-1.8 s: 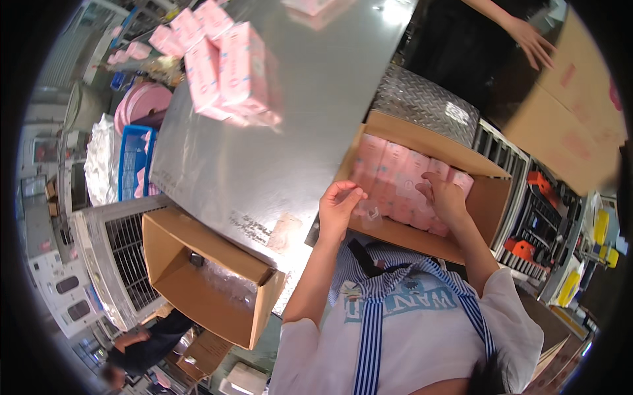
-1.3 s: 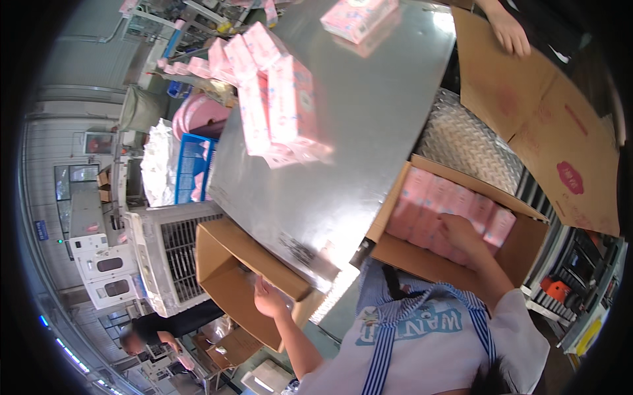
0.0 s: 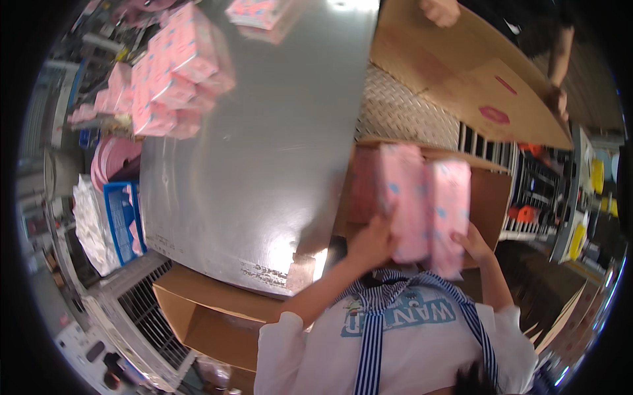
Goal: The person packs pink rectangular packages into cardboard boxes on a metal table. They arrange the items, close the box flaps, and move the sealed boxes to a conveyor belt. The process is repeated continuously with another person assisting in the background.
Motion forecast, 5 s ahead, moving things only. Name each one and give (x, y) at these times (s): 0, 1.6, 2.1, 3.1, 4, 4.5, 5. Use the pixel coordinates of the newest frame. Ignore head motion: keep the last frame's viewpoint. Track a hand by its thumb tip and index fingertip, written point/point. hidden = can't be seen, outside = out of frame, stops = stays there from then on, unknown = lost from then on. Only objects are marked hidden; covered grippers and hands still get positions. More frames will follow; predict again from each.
brown cardboard carton: (430, 212) (430, 212) (430, 212) (430, 212) (430, 212) (452, 199) (464, 200)
bunch of pink tissue packs: (423, 207) (251, 121) (272, 166) (422, 193) (410, 177) (433, 182) (433, 182)
left hand: (398, 239)/(390, 200) (220, 173)/(185, 154) (196, 214)/(209, 198) (410, 191)/(402, 182) (383, 217)/(380, 209) (341, 183)/(333, 168) (417, 214)/(411, 193)
right hand: (452, 235)/(450, 219) (298, 105)/(296, 107) (320, 124)/(314, 118) (466, 213)/(472, 201) (445, 223)/(442, 217) (500, 218)/(502, 214) (468, 244)/(475, 226)

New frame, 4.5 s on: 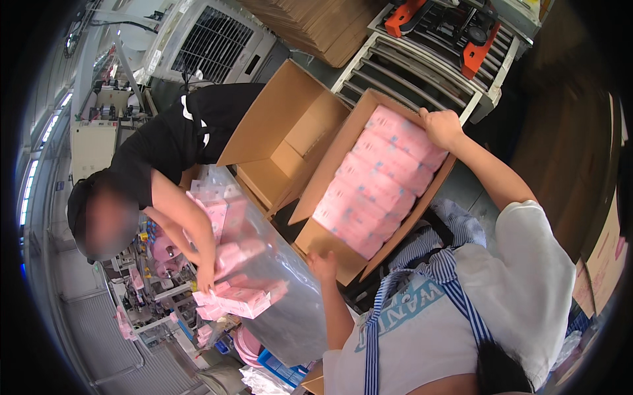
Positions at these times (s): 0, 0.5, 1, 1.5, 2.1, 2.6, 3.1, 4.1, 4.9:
brown cardboard carton: (374, 183) (378, 173) (379, 178) (398, 140) (418, 41) (428, 13) (435, 11) hidden hidden
left hand: (328, 251)/(316, 248) (375, 218)/(362, 208) (365, 220)/(341, 225) (368, 203)/(361, 205) (382, 93)/(357, 105) (420, 122)/(409, 124) (380, 195)/(374, 189) (510, 174)/(515, 142) (385, 221)/(376, 216)
right hand: (426, 127)/(424, 121) (433, 182)/(422, 162) (388, 130)/(384, 111) (403, 88)/(409, 80) (426, 23)/(419, 14) (420, 78)/(415, 54) (353, 67)/(351, 49) (567, 282)/(578, 270) (594, 200)/(596, 202)

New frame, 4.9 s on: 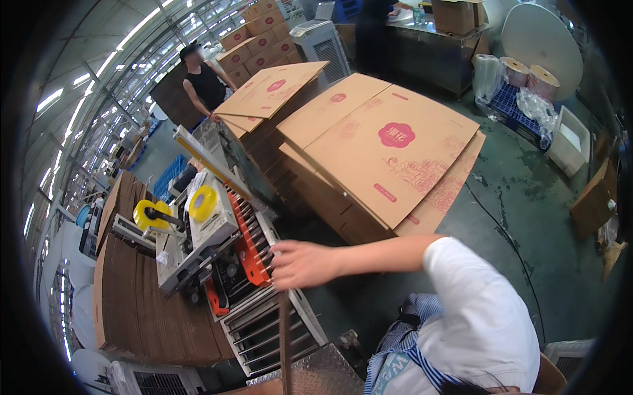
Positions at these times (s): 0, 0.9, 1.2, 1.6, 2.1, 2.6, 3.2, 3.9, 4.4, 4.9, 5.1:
brown cardboard carton: (285, 331) (284, 376) outside outside outside outside (274, 392) (312, 376) outside outside outside
right hand: (288, 284)/(288, 283) outside (283, 368)/(288, 357) (336, 382)/(323, 385) outside (321, 341)/(335, 340) outside (264, 331)/(262, 327) (273, 362)/(264, 359) outside outside

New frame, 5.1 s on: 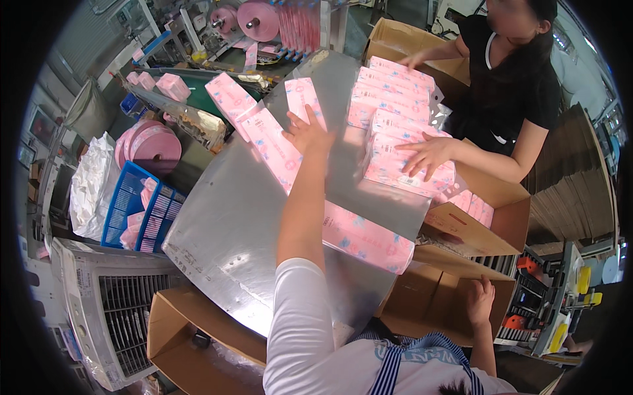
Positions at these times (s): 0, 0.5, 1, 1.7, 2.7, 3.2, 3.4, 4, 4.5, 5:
brown cardboard carton: (445, 296) (459, 305) stops
pink tissue pack: (364, 239) (364, 239) (364, 239) (364, 239) (280, 312) (284, 305) (312, 316) (414, 284) (413, 291) (427, 294)
pink tissue pack: (305, 107) (319, 176) (371, 210) (305, 288) (303, 284) (313, 283) (355, 304) (436, 290) (438, 298) (438, 298)
pink tissue pack: (272, 146) (268, 178) (291, 294) (230, 317) (246, 323) (249, 314) (266, 318) (391, 278) (389, 285) (415, 284)
pink tissue pack: hidden (251, 111) (251, 111) (251, 111) (318, 256) (356, 262) (413, 291) (457, 295) (450, 302) (447, 297)
pink tissue pack: (232, 99) (232, 99) (232, 99) (278, 102) (347, 230) (384, 237) (442, 274) (471, 298) (465, 306) (461, 303)
left hand: (332, 132)/(304, 107) (293, 194)/(282, 159) (299, 300)/(256, 278) (268, 200)/(244, 198) (256, 332)/(243, 324) (234, 312)/(249, 303) (247, 299)/(266, 299) (403, 268)/(395, 261) (414, 314)/(407, 289) (404, 295)/(402, 283)
right hand: (473, 293)/(477, 281) (372, 208)/(359, 194) (386, 217)/(371, 195) (296, 139)/(303, 129) (358, 239)/(350, 206) (380, 230)/(371, 221) (437, 249)/(420, 252) (471, 291)/(473, 288) (433, 312)/(453, 297) (438, 301)/(442, 294)

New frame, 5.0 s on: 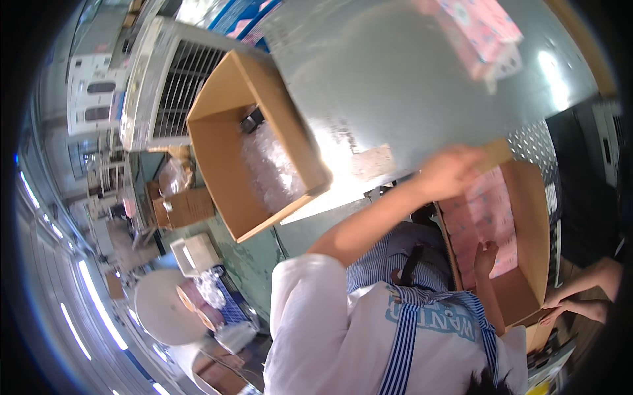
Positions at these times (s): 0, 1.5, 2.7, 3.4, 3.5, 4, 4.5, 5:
pink tissue pack: (480, 28) (480, 28) (480, 28) (524, 42) (534, 41) (432, 29) (358, 57) (358, 57)
pink tissue pack: hidden outside outside outside outside (392, 29) (319, 75) (318, 73)
pink tissue pack: hidden hidden hidden outside outside outside (279, 53) (280, 50)
pink tissue pack: hidden hidden hidden hidden hidden hidden outside (396, 57)
clear plastic scrap: hidden (463, 198) (264, 140) hidden hidden hidden hidden hidden
left hand: (469, 176)/(474, 164) (445, 190)/(448, 178) (274, 124)/(266, 119) (447, 15)/(426, 5) (422, 8)/outside (364, 43)/(328, 17) (308, 90)/(266, 78) (307, 85)/(264, 77)
right hand: (476, 246)/(483, 243) (476, 198)/(479, 180) (524, 181)/(538, 168) (528, 61)/(548, 44) (533, 58)/(553, 42) (433, 27)/(434, 26) outside outside

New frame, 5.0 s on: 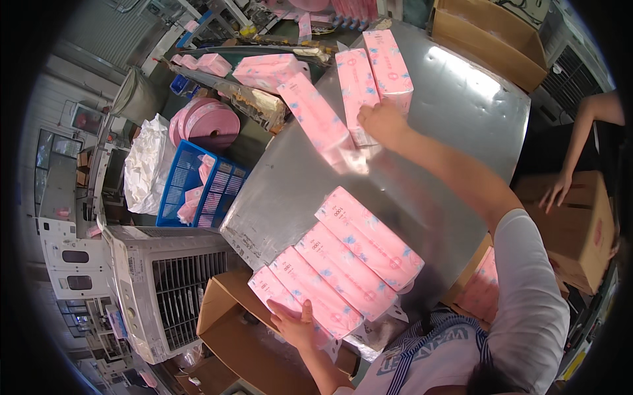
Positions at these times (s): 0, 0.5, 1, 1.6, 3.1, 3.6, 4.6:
brown cardboard carton: (477, 288) (477, 288) (477, 288) (477, 288) (477, 288) (477, 288) (504, 294)
pink tissue pack: (346, 272) (346, 272) (358, 257) (389, 271) (509, 300) (504, 299) (504, 299)
pink tissue pack: (316, 292) (315, 292) (326, 281) (342, 297) (508, 299) (505, 297) (522, 306)
pink tissue pack: (287, 306) (287, 307) (295, 303) (302, 316) (486, 288) (474, 272) (483, 277)
pink tissue pack: (369, 237) (369, 237) (384, 223) (436, 248) (507, 305) (508, 303) (533, 315)
pink tissue pack: (357, 91) (354, 122) (406, 191) (487, 242) (518, 323) (524, 311) (539, 318)
left hand: (309, 300)/(266, 302) (296, 304)/(268, 302) (274, 295)/(291, 282) (295, 304)/(301, 289) (486, 263)/(493, 242) (471, 274)/(480, 254) (466, 267)/(468, 249)
right hand: (372, 129)/(365, 120) (358, 149)/(330, 129) (405, 167)/(402, 180) (491, 231)/(474, 227) (531, 303)/(547, 286) (524, 295)/(528, 287) (538, 329)/(541, 325)

